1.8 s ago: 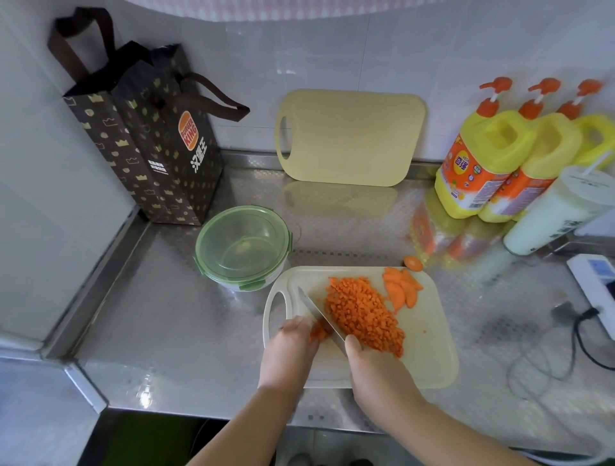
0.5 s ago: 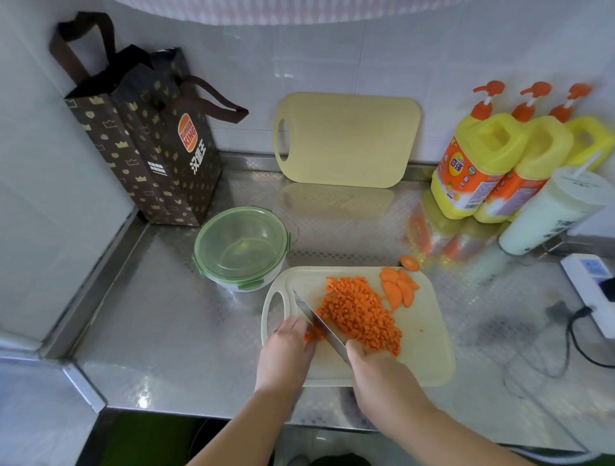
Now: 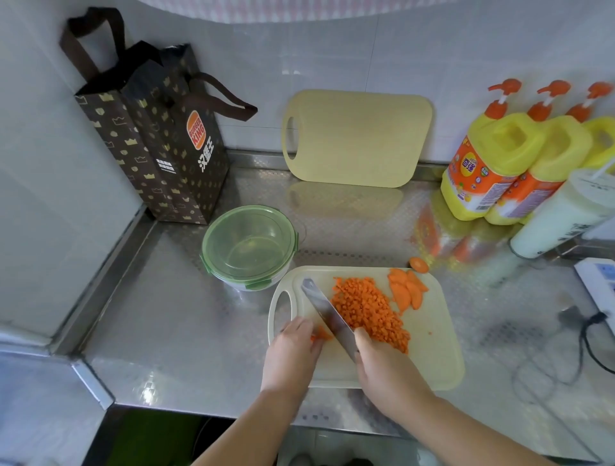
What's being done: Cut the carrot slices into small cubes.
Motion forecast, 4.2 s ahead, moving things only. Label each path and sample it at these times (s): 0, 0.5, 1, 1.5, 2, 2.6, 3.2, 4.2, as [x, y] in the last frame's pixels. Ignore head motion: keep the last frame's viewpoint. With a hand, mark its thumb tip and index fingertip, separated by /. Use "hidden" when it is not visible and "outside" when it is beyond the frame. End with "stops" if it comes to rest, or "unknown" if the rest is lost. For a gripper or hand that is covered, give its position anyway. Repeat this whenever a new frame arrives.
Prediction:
steel cleaver with black handle: [336, 323] [329, 334] [337, 321] [326, 334] [335, 320] [323, 334] [335, 319] [382, 315]
left hand: [322, 333]/[318, 332] [317, 334]/[314, 333] [316, 333]/[315, 330] [314, 334]/[313, 331] [317, 331]/[314, 330] [316, 334]/[311, 333] [318, 333]/[321, 330] [333, 345]/[349, 296]
right hand: [361, 346]/[353, 331] [363, 367]/[344, 326] [357, 342]/[351, 320] [357, 367]/[340, 326] [351, 340]/[349, 328] [359, 362]/[337, 322] [352, 342]/[350, 330] [395, 326]/[400, 329]

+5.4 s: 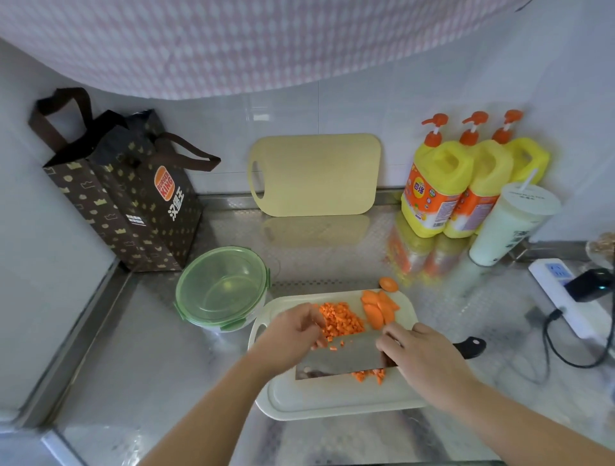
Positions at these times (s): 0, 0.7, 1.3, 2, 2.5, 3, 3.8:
steel cleaver with black handle: [356, 356] [362, 358] [412, 273] [410, 268] [407, 265] [406, 264] [415, 263]
stack of carrot slices: [378, 309] [378, 309] [378, 311] [387, 319] [376, 319] stops
left hand: [313, 330]/[325, 327] [321, 333]/[346, 323] [363, 299]/[378, 290] [375, 310]/[394, 303] [375, 315]/[370, 312] [376, 309]/[381, 304] [373, 316]/[376, 310]
right hand: [426, 376]/[398, 360] [424, 375]/[400, 357] [434, 306]/[435, 309] [434, 300]/[431, 301] [431, 297]/[440, 297] [430, 295]/[431, 297] [437, 295]/[439, 295]

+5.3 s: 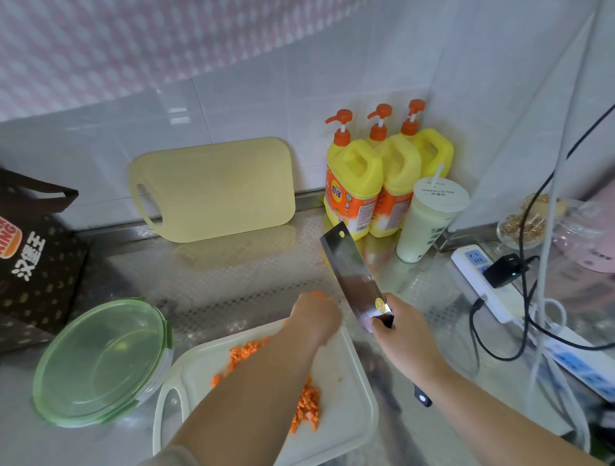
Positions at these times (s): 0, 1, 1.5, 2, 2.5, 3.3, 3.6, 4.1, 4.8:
steel cleaver with black handle: [360, 284] [301, 322] [273, 347] [272, 347] [273, 347] [254, 416] [238, 450] [235, 447] [220, 440]
stack of carrot slices: hidden [218, 443] [226, 457] [228, 462] [237, 459] outside [213, 465] [216, 462] [223, 445]
left hand: [319, 329]/[328, 311] [219, 449]/[225, 438] [219, 457]/[217, 421] [233, 451]/[211, 429] [228, 455]/[219, 423] [204, 447]/[203, 445] [210, 461]/[204, 450] [210, 447]/[207, 455] [207, 447]/[208, 436]
right hand: [385, 321]/[390, 321] [326, 351]/[326, 360] [299, 376]/[288, 376] [299, 377]/[287, 373] [299, 378]/[291, 380] [294, 431]/[289, 446] [275, 452]/outside [268, 463]/[254, 454] [248, 461]/[241, 462]

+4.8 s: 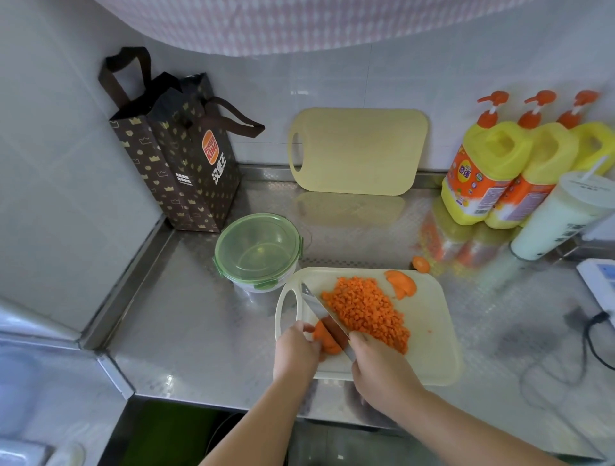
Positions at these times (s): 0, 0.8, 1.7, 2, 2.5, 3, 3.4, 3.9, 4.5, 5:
left hand: [315, 335]/[316, 328] [336, 333]/[324, 324] [323, 329]/[319, 324] stops
right hand: [353, 348]/[346, 348] [357, 346]/[351, 342] [362, 354]/[352, 344] [367, 373]/[353, 346] [361, 361]/[349, 344] [366, 350]/[352, 327] [371, 429]/[357, 379] [366, 389]/[357, 358] [361, 348]/[348, 333] [360, 367]/[344, 331]

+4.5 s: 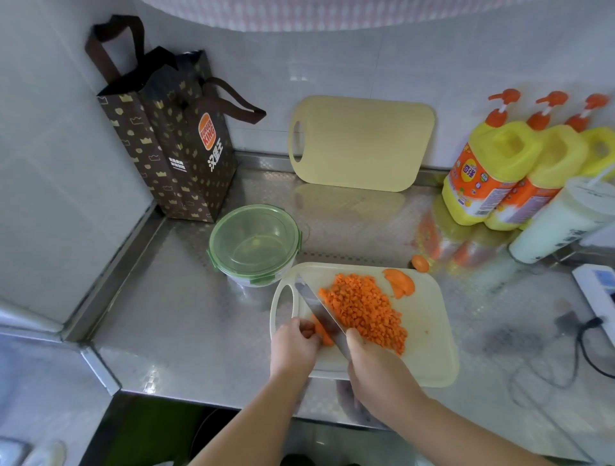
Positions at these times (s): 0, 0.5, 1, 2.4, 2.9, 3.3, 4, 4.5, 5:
steel cleaver with black handle: [330, 324] [324, 330] [321, 326] [345, 337] [335, 337] [342, 333] stops
stack of carrot slices: [322, 331] [316, 331] [320, 328] [319, 344] [315, 345] [322, 338] [323, 338] [323, 337] [321, 332]
left hand: [317, 335]/[319, 331] [318, 331]/[315, 328] [316, 333]/[316, 329] [320, 347]/[310, 324] [320, 346]/[310, 330] [323, 339]/[312, 331] [326, 337]/[320, 323] [329, 338]/[315, 327] [328, 328]/[316, 321]
right hand: [360, 349]/[347, 333] [359, 368]/[343, 330] [352, 366]/[339, 345] [371, 358]/[362, 350] [361, 361]/[351, 351] [368, 355]/[358, 341] [371, 369]/[358, 340] [362, 355]/[350, 335] [366, 351]/[355, 333]

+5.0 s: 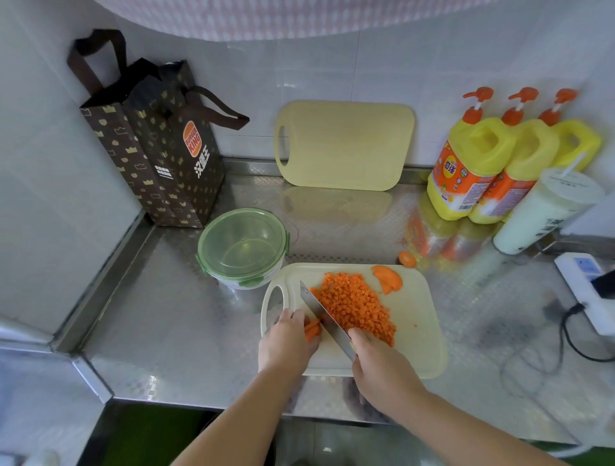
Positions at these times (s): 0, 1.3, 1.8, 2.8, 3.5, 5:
steel cleaver with black handle: [333, 328] [332, 330] [333, 331] [329, 332] [326, 338] [323, 340]
left hand: [318, 326]/[305, 320] [314, 329]/[307, 321] [317, 328]/[311, 324] [315, 332]/[315, 330] [313, 331]/[307, 331] [304, 336]/[307, 331]
right hand: [354, 346]/[343, 329] [357, 351]/[344, 338] [361, 357]/[346, 335] [358, 356]/[346, 330] [361, 365]/[341, 327] [361, 367]/[339, 331]

